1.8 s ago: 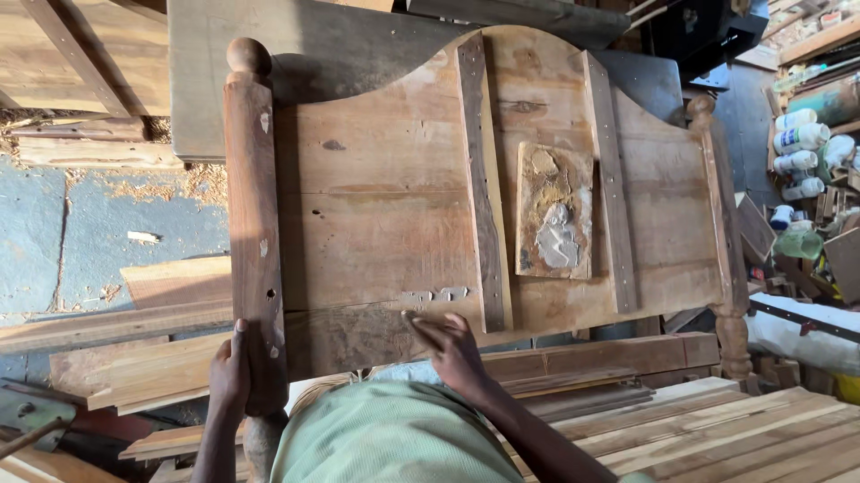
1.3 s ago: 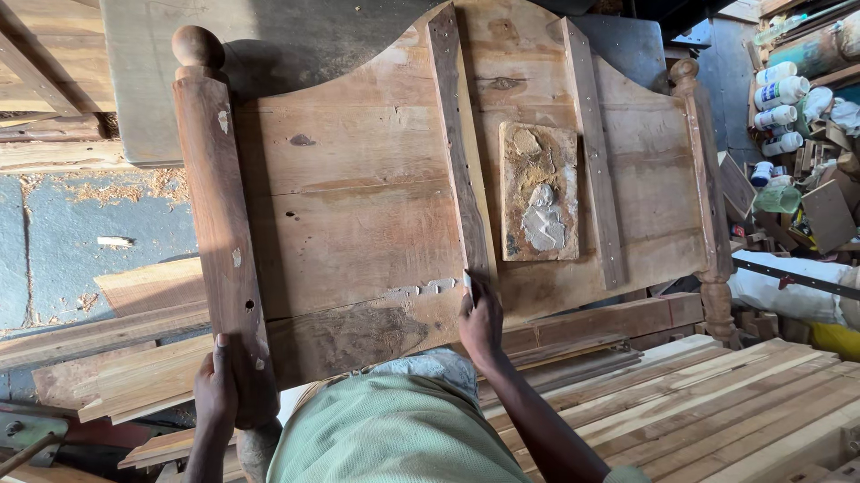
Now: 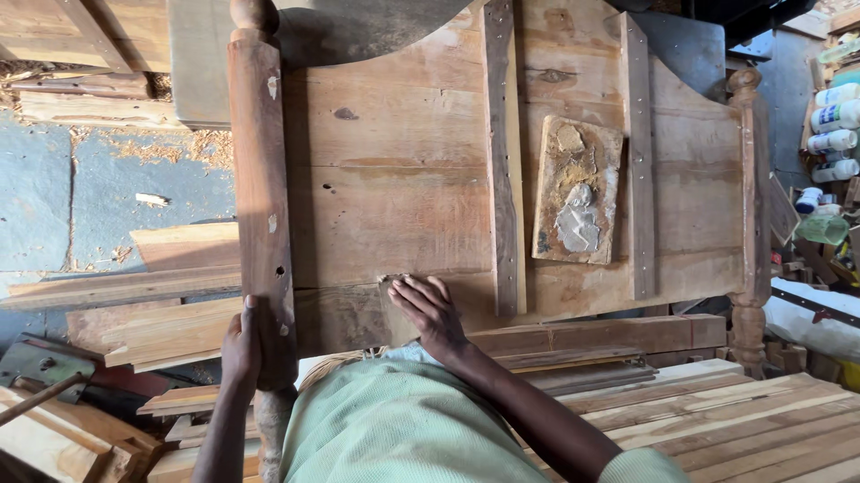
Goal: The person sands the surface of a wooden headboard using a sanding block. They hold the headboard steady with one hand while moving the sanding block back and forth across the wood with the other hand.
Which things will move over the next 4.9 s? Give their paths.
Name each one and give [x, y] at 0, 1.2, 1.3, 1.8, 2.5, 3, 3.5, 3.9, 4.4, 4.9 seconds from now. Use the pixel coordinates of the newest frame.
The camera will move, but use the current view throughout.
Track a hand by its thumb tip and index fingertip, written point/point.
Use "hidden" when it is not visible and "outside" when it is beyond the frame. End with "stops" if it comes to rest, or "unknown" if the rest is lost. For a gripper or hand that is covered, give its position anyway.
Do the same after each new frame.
flat blue and tan putty scraper: [400, 311] [420, 321] [407, 314] [383, 333] [358, 321] [354, 341] [359, 297] [460, 305] [437, 270] [329, 328]
right hand: [413, 308]/[393, 294] [432, 316]/[400, 303] [427, 309]/[394, 300] [400, 330]/[371, 312] [360, 348]/[351, 308] [372, 340]/[344, 322] [375, 296]/[340, 303] [478, 297]/[444, 307] [454, 263]/[435, 269] [339, 354]/[312, 312]

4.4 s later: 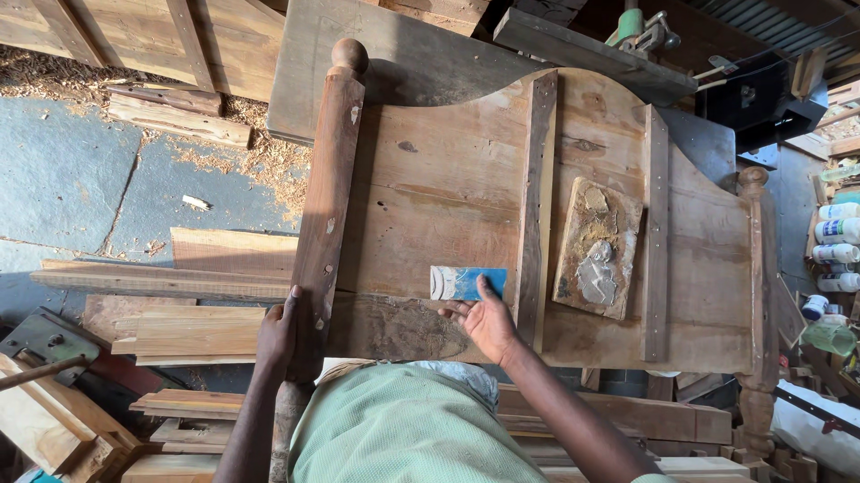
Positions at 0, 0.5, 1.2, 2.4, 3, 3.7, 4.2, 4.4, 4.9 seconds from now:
flat blue and tan putty scraper: [468, 283] [364, 317] [357, 339] [339, 311] [339, 317] [361, 298] [358, 300] [342, 323] [338, 321]
right hand: [485, 279]/[465, 282] [367, 343]/[353, 299] [376, 349]/[343, 321] [350, 312]/[334, 292] [357, 323]/[335, 307] [378, 306]/[355, 271] [374, 309]/[347, 286] [364, 302]/[334, 290] [358, 309]/[334, 290]

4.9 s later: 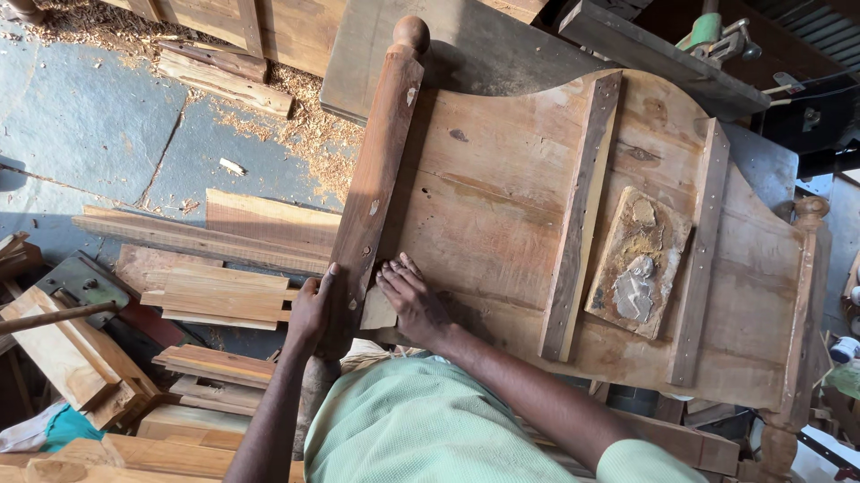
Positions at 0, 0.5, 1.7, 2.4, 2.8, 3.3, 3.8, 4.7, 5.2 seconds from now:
flat blue and tan putty scraper: [380, 303] [419, 326] [430, 304] [401, 273] [422, 300] [395, 311] [429, 274] [391, 305] [435, 276]
right hand: [400, 294]/[379, 272] [427, 335]/[398, 319] [435, 290]/[415, 300] [402, 263]/[376, 267] [441, 294]/[407, 296] [412, 299]/[378, 304] [415, 281]/[417, 273] [394, 329]/[388, 291] [439, 290]/[434, 285]

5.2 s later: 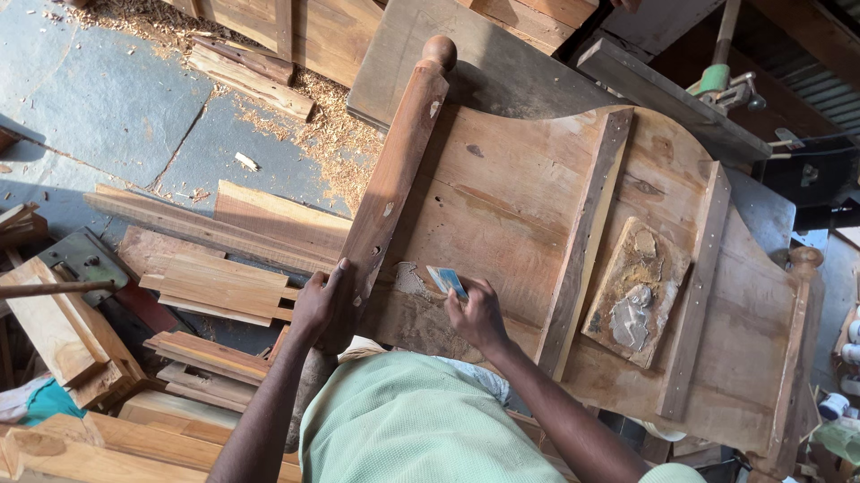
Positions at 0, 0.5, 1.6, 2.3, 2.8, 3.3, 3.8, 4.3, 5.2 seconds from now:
flat blue and tan putty scraper: [446, 282] [421, 310] [411, 282] [404, 289] [391, 299] [380, 317] [414, 296] [448, 288] [398, 291]
right hand: [449, 296]/[445, 291] [433, 309]/[413, 296] [420, 279]/[407, 270] [409, 285]/[397, 276] [407, 313]/[388, 278] [398, 305]/[387, 296] [410, 302]/[402, 292] [441, 298]/[439, 295] [409, 298]/[391, 270]

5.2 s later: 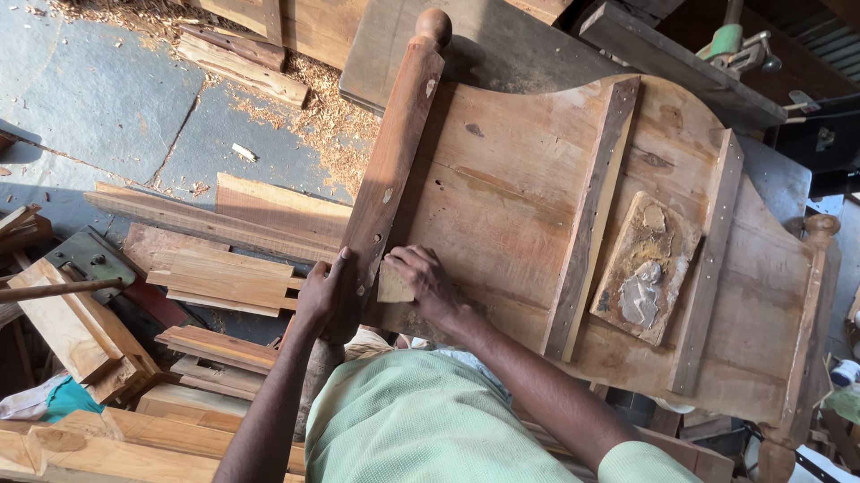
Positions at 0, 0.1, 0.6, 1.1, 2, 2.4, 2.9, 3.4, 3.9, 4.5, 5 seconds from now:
flat blue and tan putty scraper: [396, 280] [394, 303] [421, 266] [401, 294] [417, 276] [411, 273] [410, 291] [459, 229] [495, 186] [450, 225] [485, 182]
right hand: [409, 287]/[388, 259] [404, 295]/[381, 274] [426, 276]/[407, 253] [408, 306]/[392, 275] [411, 269]/[406, 271] [407, 265]/[401, 270] [404, 283]/[401, 286] [458, 240]/[452, 227] [480, 193]/[482, 192] [468, 224]/[450, 201] [482, 190]/[479, 189]

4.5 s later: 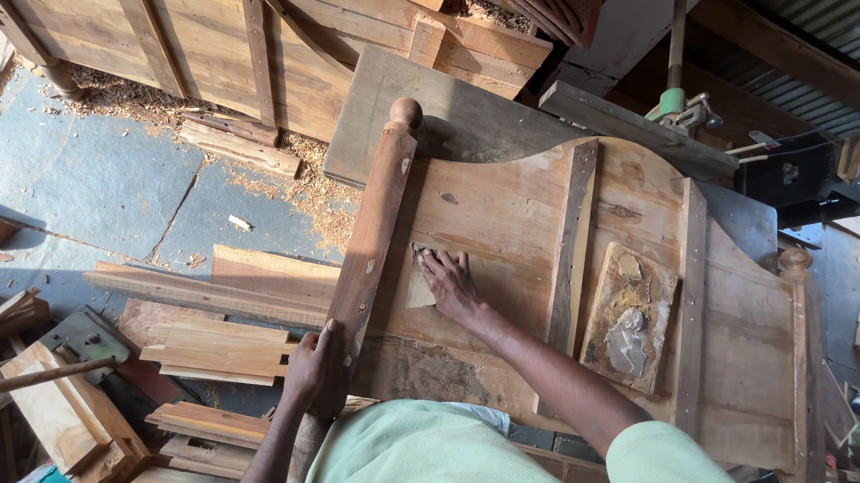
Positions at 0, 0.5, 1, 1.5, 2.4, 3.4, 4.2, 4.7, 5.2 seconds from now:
flat blue and tan putty scraper: [423, 280] [453, 238] [469, 264] [407, 326] [454, 272] [439, 231] [408, 277] [442, 242] [434, 274]
right hand: [441, 278]/[422, 258] [450, 246]/[449, 244] [468, 274]/[470, 273] [397, 334]/[394, 328] [451, 273]/[440, 278] [436, 240]/[439, 240] [424, 277]/[406, 255] [444, 251]/[426, 245] [447, 271]/[416, 273]

